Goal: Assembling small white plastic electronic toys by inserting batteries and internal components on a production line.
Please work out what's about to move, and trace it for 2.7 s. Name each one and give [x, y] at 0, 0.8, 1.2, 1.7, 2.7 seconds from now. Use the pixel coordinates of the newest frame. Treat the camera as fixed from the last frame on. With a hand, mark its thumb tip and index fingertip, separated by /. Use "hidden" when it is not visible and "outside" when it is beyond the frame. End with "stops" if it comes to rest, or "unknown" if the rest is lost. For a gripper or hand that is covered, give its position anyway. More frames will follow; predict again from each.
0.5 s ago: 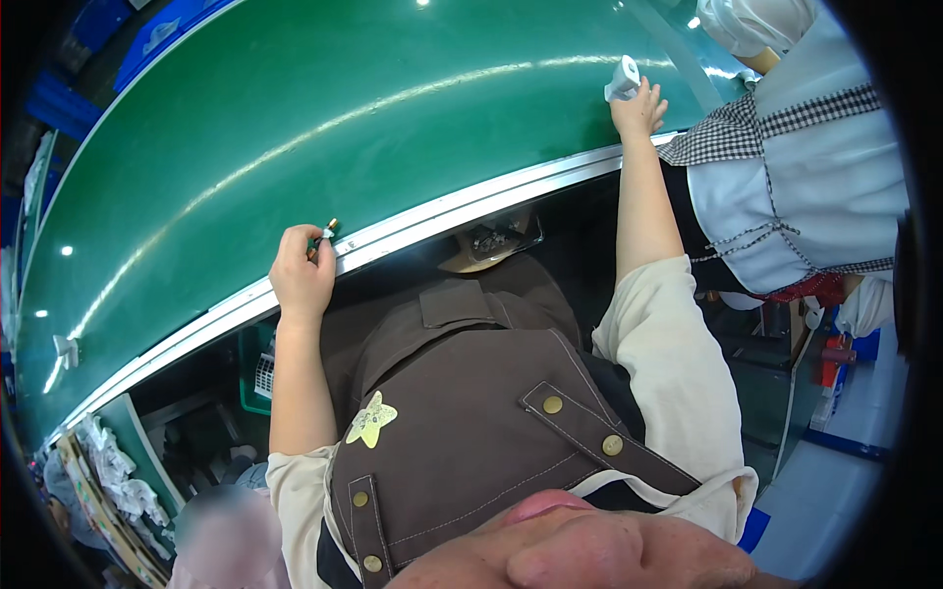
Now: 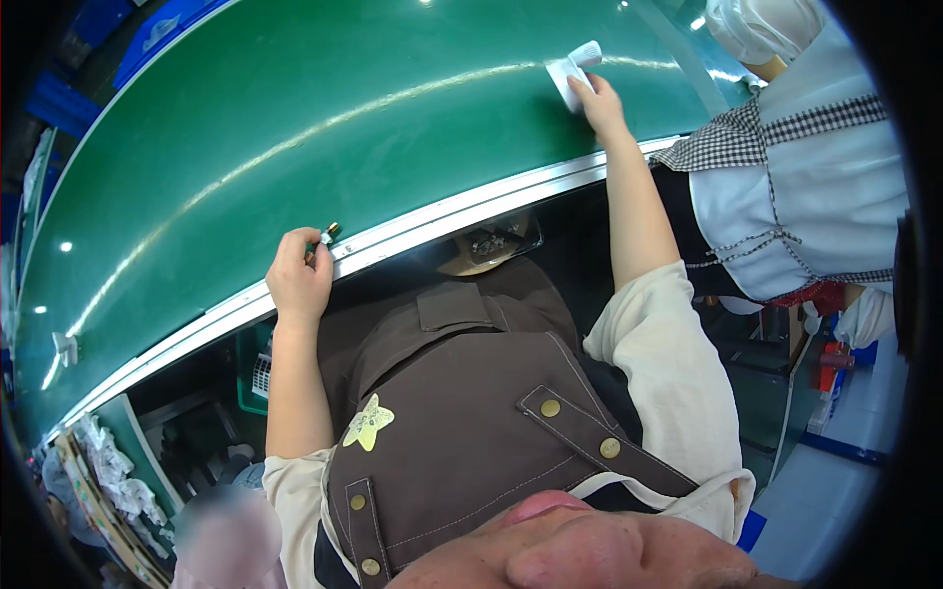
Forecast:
white plastic toy with battery compartment: [572, 75] [394, 182] [399, 204] [401, 269] [364, 283]
bunch of black and gold batteries: [323, 241] [355, 211] [342, 191] [338, 251] [311, 258]
left hand: [318, 244]/[315, 237] [363, 219]/[354, 195] [334, 207]/[337, 184] [323, 262]/[331, 235] [298, 267]/[310, 247]
right hand: [571, 78]/[582, 72] [418, 173]/[378, 169] [389, 257]/[371, 192] [379, 304]/[364, 239] [401, 349]/[389, 209]

